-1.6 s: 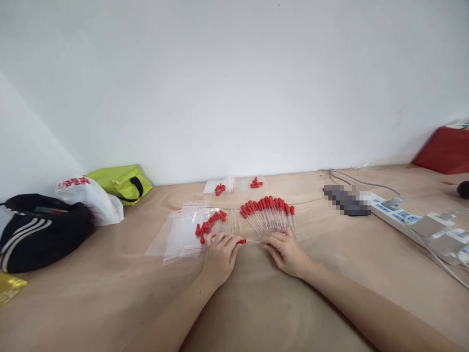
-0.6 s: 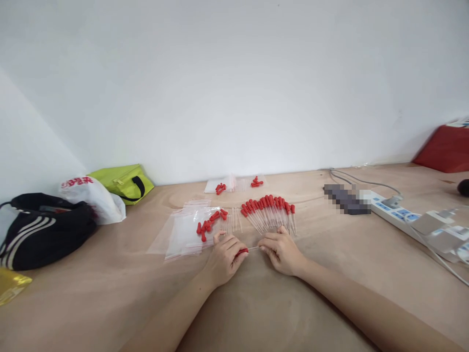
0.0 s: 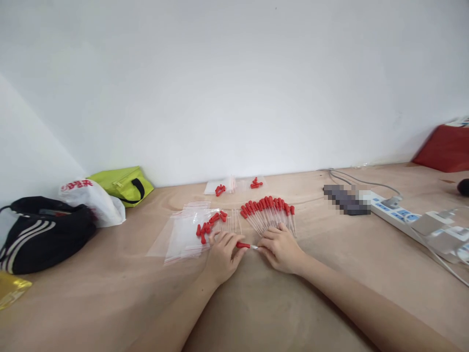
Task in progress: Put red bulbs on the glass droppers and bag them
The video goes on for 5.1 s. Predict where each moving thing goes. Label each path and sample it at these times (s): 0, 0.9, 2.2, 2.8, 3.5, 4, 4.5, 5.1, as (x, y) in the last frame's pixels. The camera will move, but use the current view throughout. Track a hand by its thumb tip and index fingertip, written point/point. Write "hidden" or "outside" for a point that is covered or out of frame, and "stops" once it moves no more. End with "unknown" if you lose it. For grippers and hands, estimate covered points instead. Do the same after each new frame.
red rubber bulb: (243, 245) (244, 213) hidden hidden hidden hidden hidden hidden
red rubber bulb: hidden (200, 230) (230, 244) (240, 244) (242, 250) (241, 249) (241, 251) (238, 212)
glass dropper tube: hidden hidden (258, 231) (253, 246) (252, 250) (251, 248) (250, 251) (244, 220)
left hand: (244, 246)/(245, 241) (209, 231)/(202, 230) (231, 246)/(229, 246) (239, 246)/(243, 245) (243, 250)/(245, 256) (243, 248)/(243, 254) (245, 251)/(246, 255) (220, 234)/(214, 232)
right hand: (261, 248)/(262, 251) (243, 220)/(248, 223) (262, 235)/(256, 233) (263, 249)/(254, 248) (262, 248)/(250, 247) (263, 248)/(255, 251) (255, 249)/(251, 255) (244, 220)/(244, 219)

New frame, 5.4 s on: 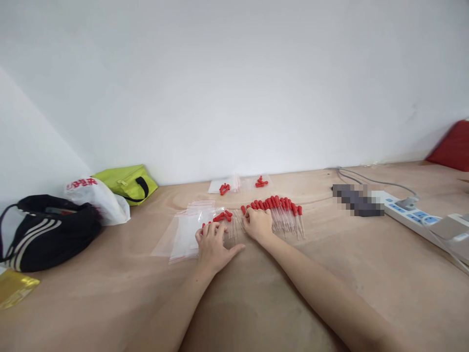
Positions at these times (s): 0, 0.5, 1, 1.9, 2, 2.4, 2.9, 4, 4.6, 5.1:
red rubber bulb: hidden (223, 216) (237, 236) (246, 250) (248, 251) (250, 253) (245, 257) (261, 204) hidden hidden
glass dropper tube: hidden hidden (262, 227) (257, 249) (258, 249) (259, 251) (257, 255) hidden hidden hidden
left hand: (243, 247)/(228, 235) (231, 218)/(224, 221) (235, 240)/(237, 236) (248, 249)/(250, 252) (248, 250)/(251, 255) (250, 251)/(251, 258) (252, 258)/(251, 262) (224, 232)/(221, 224) (229, 214)/(233, 216) (234, 224)/(236, 225)
right hand: (245, 217)/(247, 218) (242, 220)/(244, 221) (266, 227)/(264, 231) (268, 250)/(260, 251) (268, 251)/(261, 253) (268, 250)/(264, 254) (265, 253)/(264, 262) (263, 210)/(263, 211) (248, 217)/(247, 218) (252, 215)/(250, 217)

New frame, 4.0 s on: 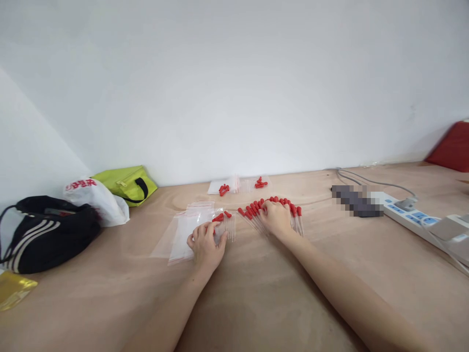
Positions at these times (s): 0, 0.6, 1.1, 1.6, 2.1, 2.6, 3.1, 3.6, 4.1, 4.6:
red rubber bulb: (228, 214) (228, 215) (233, 221) (245, 243) (247, 247) (252, 252) (249, 255) (249, 216) (247, 209) hidden
glass dropper tube: hidden hidden hidden (258, 241) (258, 246) (259, 249) (258, 253) (258, 226) hidden hidden
left hand: (223, 233)/(220, 225) (229, 215)/(232, 216) (234, 225)/(236, 226) (246, 246)/(251, 239) (250, 248)/(253, 249) (252, 252)/(253, 257) (255, 256)/(255, 260) (229, 228)/(225, 218) (212, 226)/(206, 221) (218, 225)/(220, 223)
right hand: (263, 211)/(263, 212) (247, 218)/(247, 218) (251, 216)/(250, 218) (273, 245)/(263, 244) (271, 246)/(262, 247) (275, 245)/(264, 247) (266, 251)/(264, 259) (261, 230)/(261, 237) (247, 215)/(251, 217) (241, 226)/(243, 220)

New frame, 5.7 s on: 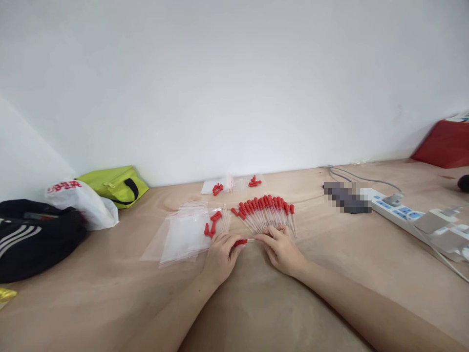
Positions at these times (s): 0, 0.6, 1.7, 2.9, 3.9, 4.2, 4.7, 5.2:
red rubber bulb: hidden hidden hidden (213, 214) (239, 249) (241, 249) (243, 249) (244, 255)
left hand: (244, 245)/(244, 243) (245, 249)/(249, 251) (243, 244)/(246, 243) (217, 213)/(216, 216) (243, 253)/(238, 252) (243, 253)/(242, 250) (243, 250)/(249, 251) (245, 253)/(251, 259)
right hand: (266, 242)/(253, 239) (267, 244)/(250, 242) (255, 246)/(254, 248) (227, 224)/(235, 225) (264, 249)/(261, 252) (261, 250)/(258, 253) stops

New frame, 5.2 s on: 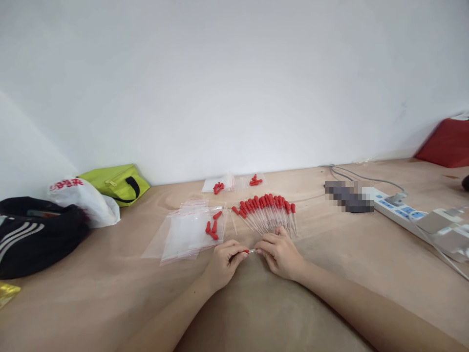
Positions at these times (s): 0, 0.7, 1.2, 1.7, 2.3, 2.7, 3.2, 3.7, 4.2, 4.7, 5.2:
red rubber bulb: (245, 253) (243, 259) (247, 217) (261, 204) hidden hidden hidden hidden hidden hidden hidden
glass dropper tube: (253, 251) (252, 257) (257, 225) hidden hidden hidden hidden hidden hidden hidden hidden
red rubber bulb: (218, 215) (218, 215) (218, 215) (218, 215) (215, 213) (236, 238) (241, 246) (244, 251) (242, 255) (241, 253) (270, 203)
glass dropper tube: hidden hidden hidden hidden hidden (252, 232) (252, 244) (253, 248) (252, 252) (250, 251) hidden
left hand: (246, 252)/(252, 257) (249, 260)/(252, 262) (232, 239)/(230, 225) (220, 232)/(214, 223) (216, 212)/(215, 214) (235, 241)/(240, 238) (244, 246)/(246, 247) (246, 250)/(246, 256) (248, 254)/(246, 258) (248, 252)/(247, 256) (215, 223)/(216, 221)
right hand: (259, 249)/(256, 253) (254, 255)/(255, 262) (265, 230)/(260, 229) (261, 209)/(264, 211) (240, 222)/(238, 218) (267, 240)/(255, 233) (264, 246)/(254, 244) (265, 248)/(256, 250) (260, 250)/(258, 257) (254, 250)/(252, 257) (271, 208)/(267, 211)

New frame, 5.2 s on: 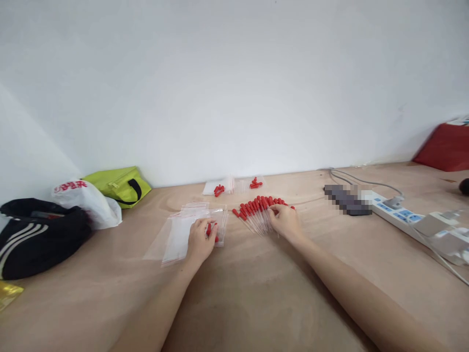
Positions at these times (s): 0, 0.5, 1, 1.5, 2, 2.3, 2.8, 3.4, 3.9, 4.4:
red rubber bulb: (209, 229) (212, 226) (214, 228) (217, 226) (247, 247) (246, 245) (248, 249) (249, 257) (248, 251) (258, 208)
glass dropper tube: hidden hidden hidden (241, 220) (261, 236) (258, 243) (256, 247) (258, 254) (255, 250) hidden
left hand: (216, 225)/(216, 223) (218, 228)/(218, 228) (220, 228)/(221, 228) (213, 229)/(216, 221) (250, 248)/(251, 250) (248, 246)/(250, 247) (248, 249)/(252, 253) (253, 257)/(252, 264) (251, 254)/(252, 255) (225, 234)/(224, 226)
right hand: (271, 210)/(267, 213) (252, 216)/(254, 220) (233, 224)/(239, 227) (245, 228)/(247, 228) (272, 242)/(265, 241) (267, 247)/(260, 247) (269, 247)/(258, 249) (266, 251)/(263, 259) (261, 252)/(259, 255) (258, 215)/(257, 215)

